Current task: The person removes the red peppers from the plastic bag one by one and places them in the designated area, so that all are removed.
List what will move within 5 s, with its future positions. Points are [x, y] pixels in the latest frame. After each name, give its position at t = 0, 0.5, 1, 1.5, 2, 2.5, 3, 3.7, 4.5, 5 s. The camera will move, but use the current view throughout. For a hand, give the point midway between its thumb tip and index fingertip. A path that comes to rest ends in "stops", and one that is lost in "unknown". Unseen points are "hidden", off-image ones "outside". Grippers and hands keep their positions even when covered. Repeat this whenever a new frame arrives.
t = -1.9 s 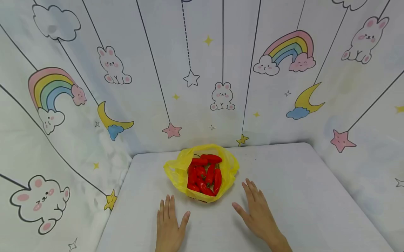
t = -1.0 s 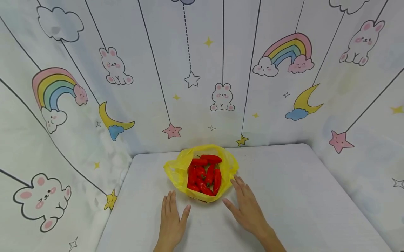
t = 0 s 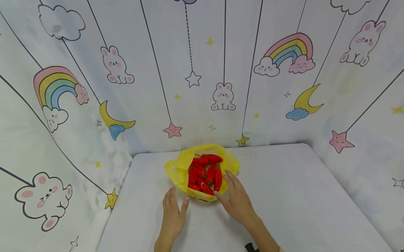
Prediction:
left hand: [181, 193] [179, 190] [180, 188] [180, 187] [181, 187] [181, 187] [182, 187] [182, 186] [183, 183] [183, 183]
right hand: [220, 185] [216, 182] [213, 183] [209, 181] [208, 179] [206, 178] [203, 175] stops

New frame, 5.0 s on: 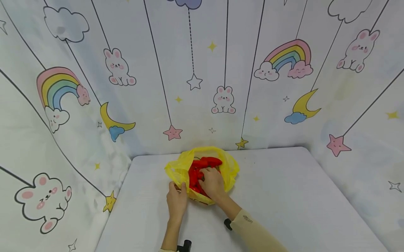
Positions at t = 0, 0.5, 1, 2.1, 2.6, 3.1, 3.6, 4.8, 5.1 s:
red chili pepper: [199, 174] [199, 174] [201, 173] [204, 175] [211, 169] [224, 158] [239, 156] [259, 163] [260, 164]
right hand: [201, 177] [201, 175] [202, 175] [203, 177] [212, 172] [227, 164] [242, 161] [262, 166] [263, 167]

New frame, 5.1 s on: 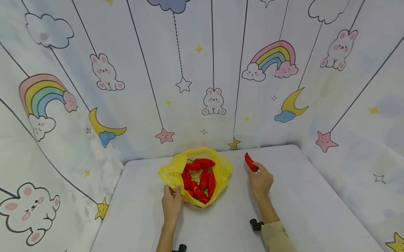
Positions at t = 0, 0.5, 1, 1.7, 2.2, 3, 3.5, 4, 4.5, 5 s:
right hand: [254, 166] [256, 168] [257, 172] [257, 171] [254, 170] [248, 159] [230, 162] [213, 172] [206, 178] [205, 180]

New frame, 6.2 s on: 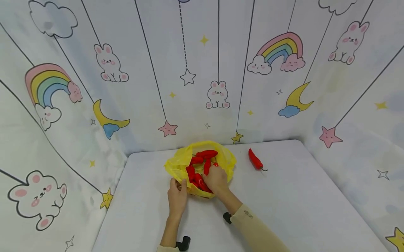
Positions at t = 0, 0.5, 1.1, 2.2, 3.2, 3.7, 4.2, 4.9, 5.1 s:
red chili pepper: [207, 167] [207, 167] [208, 167] [214, 165] [230, 151] [236, 152] [240, 153] [246, 157] [247, 157]
right hand: [207, 178] [207, 177] [209, 177] [216, 168] [233, 157] [239, 158] [242, 161] [248, 164] [249, 164]

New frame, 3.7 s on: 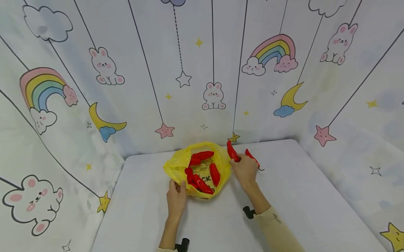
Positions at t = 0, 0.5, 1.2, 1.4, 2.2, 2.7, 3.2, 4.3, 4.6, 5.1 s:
red chili pepper: [232, 152] [236, 153] [242, 156] [243, 157] stops
right hand: [235, 158] [239, 161] [245, 164] [246, 164] [250, 164] [253, 165] [253, 165] [253, 155] [249, 153] [233, 157]

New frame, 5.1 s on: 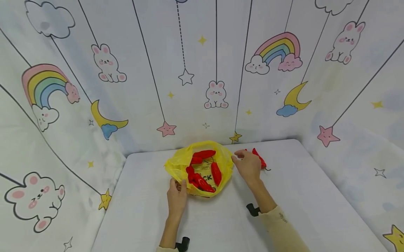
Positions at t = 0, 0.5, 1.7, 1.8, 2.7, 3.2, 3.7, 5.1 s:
red chili pepper: [216, 173] [216, 173] [216, 173] [216, 173] [215, 173] [215, 172] [216, 171] [223, 164]
right hand: [235, 156] [226, 162] [217, 173] [217, 174] [216, 178] [217, 178] [219, 178] [227, 170]

